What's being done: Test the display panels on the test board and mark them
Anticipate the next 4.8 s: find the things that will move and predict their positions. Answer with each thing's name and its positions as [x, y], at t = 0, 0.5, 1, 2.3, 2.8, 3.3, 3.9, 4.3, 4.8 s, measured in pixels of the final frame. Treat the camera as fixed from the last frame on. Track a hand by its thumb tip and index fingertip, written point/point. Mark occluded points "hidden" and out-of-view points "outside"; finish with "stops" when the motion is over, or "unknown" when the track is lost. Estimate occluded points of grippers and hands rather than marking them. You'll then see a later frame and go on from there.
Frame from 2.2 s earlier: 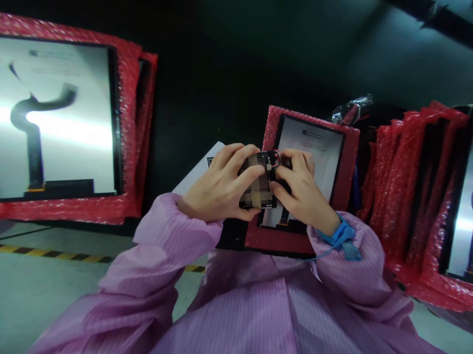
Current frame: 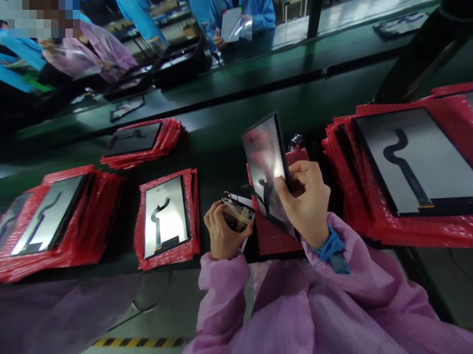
taped test circuit board: [236, 212] [238, 216] [247, 223] hidden hidden hidden hidden [234, 230] [233, 231]
tablet display panel: [269, 175] [237, 165] [237, 175] [231, 189] [229, 186] [214, 184] [225, 178] [227, 181] [233, 186]
left hand: [249, 219]/[229, 205] [248, 215]/[227, 198] [238, 222]/[241, 198] unknown
right hand: [278, 179]/[288, 173] [262, 208]/[259, 214] [263, 210]/[261, 208] [259, 217]/[254, 218] [278, 200]/[277, 188] [270, 184]/[267, 171] [258, 186]/[261, 162] [240, 217]/[233, 200] [242, 209]/[239, 184]

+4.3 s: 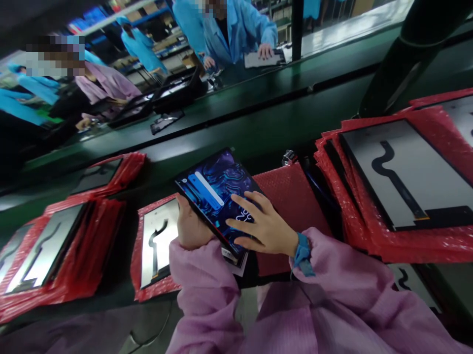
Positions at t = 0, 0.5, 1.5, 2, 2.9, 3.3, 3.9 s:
right hand: [235, 240]/[227, 222] [237, 230]/[233, 205] [258, 211]/[261, 188] [239, 245]/[236, 232] [262, 210]/[260, 193] stops

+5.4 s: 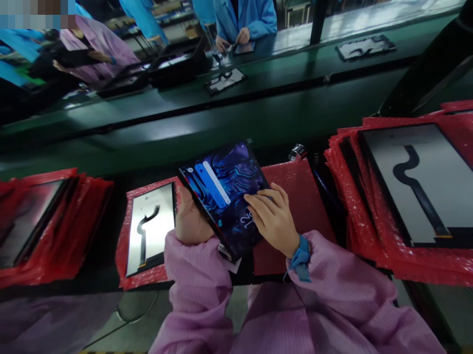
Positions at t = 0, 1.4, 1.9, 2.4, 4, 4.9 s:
taped test circuit board: [225, 252] hidden hidden [229, 232] [231, 237] [231, 237]
tablet display panel: [229, 197] [222, 199] [232, 193] [250, 174] [287, 189] [282, 201]
left hand: [178, 185]/[209, 171] [154, 169]/[212, 158] [166, 173]/[210, 168] [235, 255]/[239, 245] [304, 246]/[314, 220] [271, 241]/[275, 238]
right hand: [252, 208]/[242, 199] [267, 195]/[260, 189] [264, 195]/[263, 191] [262, 191]/[262, 185] [296, 193]/[285, 196] [289, 198]/[289, 187]

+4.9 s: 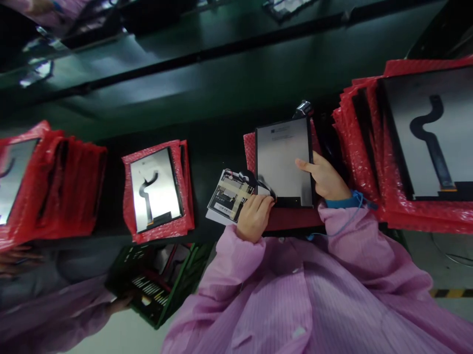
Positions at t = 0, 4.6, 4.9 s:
curved black flex cable: [264, 187] [251, 150] [251, 150]
left hand: [272, 202]/[275, 200] [244, 254]/[251, 249] [271, 223]/[263, 207]
right hand: [292, 159]/[292, 150] [243, 224]/[239, 211] [318, 178]/[324, 172]

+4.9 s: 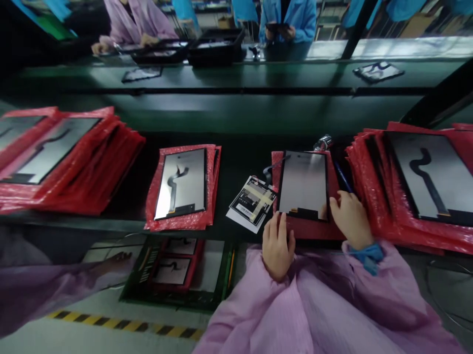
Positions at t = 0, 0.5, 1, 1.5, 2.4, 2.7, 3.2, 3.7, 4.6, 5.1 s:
curved black flex cable: [276, 163] [276, 163] [276, 163] [275, 170] [280, 181] [293, 203] [304, 177] [312, 179] [294, 182] [293, 184]
left hand: [289, 231]/[286, 213] [291, 229]/[288, 215] [260, 198]/[263, 195] [260, 190]/[263, 188] [284, 188]/[281, 188] [291, 199]/[297, 198] [295, 207]/[295, 201] [294, 208]/[293, 207] [294, 222]/[297, 216] [294, 222]/[297, 216]
right hand: [333, 197]/[336, 194] [329, 187]/[331, 189] [307, 193]/[305, 185] [271, 183]/[272, 188] [284, 210]/[283, 213] [298, 190]/[295, 217] [303, 179]/[301, 191] [298, 185]/[297, 190] [294, 200]/[288, 184] [295, 199]/[287, 187]

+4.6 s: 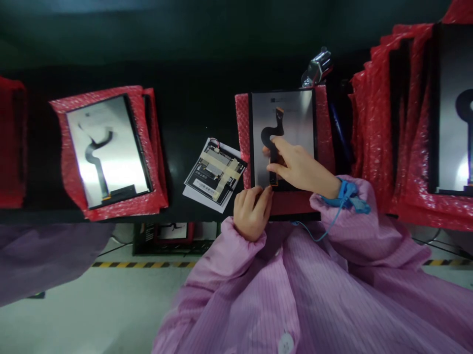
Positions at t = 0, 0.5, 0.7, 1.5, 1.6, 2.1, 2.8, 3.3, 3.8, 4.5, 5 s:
tablet display panel: [284, 141] [284, 141] [284, 141] [284, 141] [284, 141] [284, 141] [284, 141] [284, 141] [285, 144] [299, 151] [296, 148]
curved black flex cable: [270, 141] [268, 144] [268, 145] [267, 143] [267, 142] [267, 142] [267, 143] [270, 144] [270, 144] [279, 146] [278, 155]
red bubble wrap sleeve: [285, 151] [285, 151] [285, 151] [285, 151] [285, 151] [285, 151] [285, 151] [285, 151] [287, 157] [304, 166] [301, 165]
left hand: [269, 195]/[272, 187] [269, 194]/[272, 188] [269, 195]/[272, 188] [268, 195]/[274, 186] [268, 195]/[274, 186] [267, 197]/[274, 184] [268, 197]/[277, 181] [269, 195]/[274, 184] [266, 195]/[272, 181] [263, 200]/[267, 189] [65, 218]/[76, 208]
right hand: [269, 167]/[259, 145] [270, 167]/[259, 150] [270, 168]/[258, 150] [272, 173]/[267, 157] [272, 174]/[268, 157] [272, 173]/[269, 158] [272, 172]/[269, 158] [303, 165]/[309, 141] [321, 154]/[314, 155] [317, 155]/[314, 144] [273, 143]/[268, 127]

